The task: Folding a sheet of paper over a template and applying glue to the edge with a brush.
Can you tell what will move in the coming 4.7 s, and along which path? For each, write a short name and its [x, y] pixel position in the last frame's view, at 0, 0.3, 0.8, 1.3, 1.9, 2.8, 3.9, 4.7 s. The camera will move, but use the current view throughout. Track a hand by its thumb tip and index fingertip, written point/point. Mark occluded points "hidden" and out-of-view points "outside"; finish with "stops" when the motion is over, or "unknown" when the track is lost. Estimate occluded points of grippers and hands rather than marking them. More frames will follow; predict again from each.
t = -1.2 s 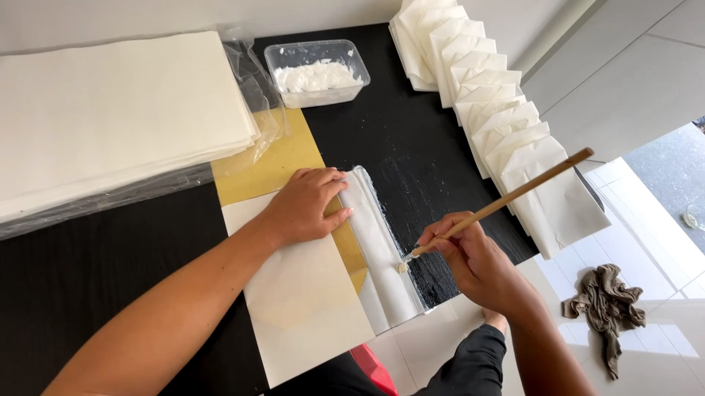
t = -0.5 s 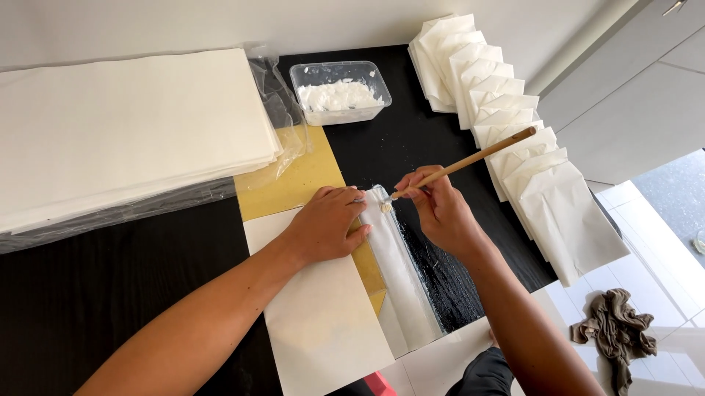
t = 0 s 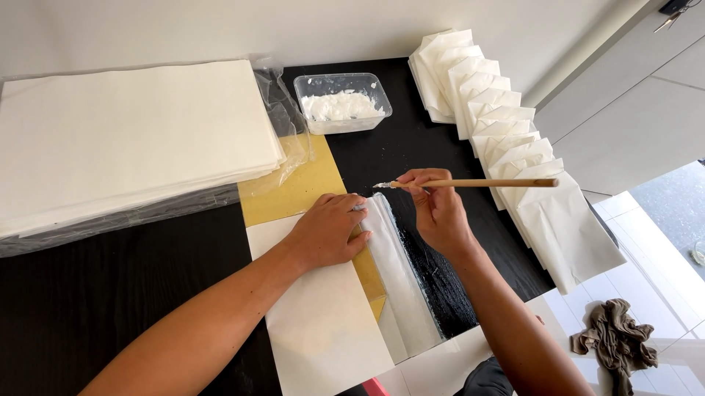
wooden-handled glue brush: [467, 184] [463, 193] [486, 229] [493, 268] [486, 255] [462, 173] [451, 183] [538, 293]
right hand: [415, 184]/[416, 181] [416, 207]/[416, 204] [442, 262]/[438, 255] [467, 315]/[459, 319] [461, 299]/[452, 300] [423, 214]/[423, 208] [409, 198]/[408, 193] [473, 311]/[476, 312]

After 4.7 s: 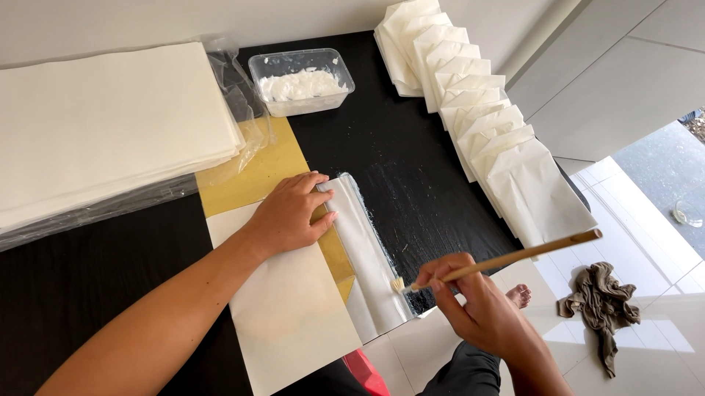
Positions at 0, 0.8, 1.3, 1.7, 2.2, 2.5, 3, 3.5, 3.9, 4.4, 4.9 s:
wooden-handled glue brush: [500, 262] [470, 233] [445, 179] [424, 148] [400, 135] [414, 149] [456, 194] [461, 241] [482, 252] [511, 201] [382, 74]
right hand: [438, 284]/[441, 285] [430, 278]/[421, 278] [401, 224]/[400, 214] [381, 187]/[382, 179] [360, 157]/[358, 151] [368, 171]/[368, 165] [408, 231]/[406, 226] [435, 291]/[429, 292] [447, 301]/[438, 305] [456, 247]/[440, 239] [345, 74]/[350, 74]

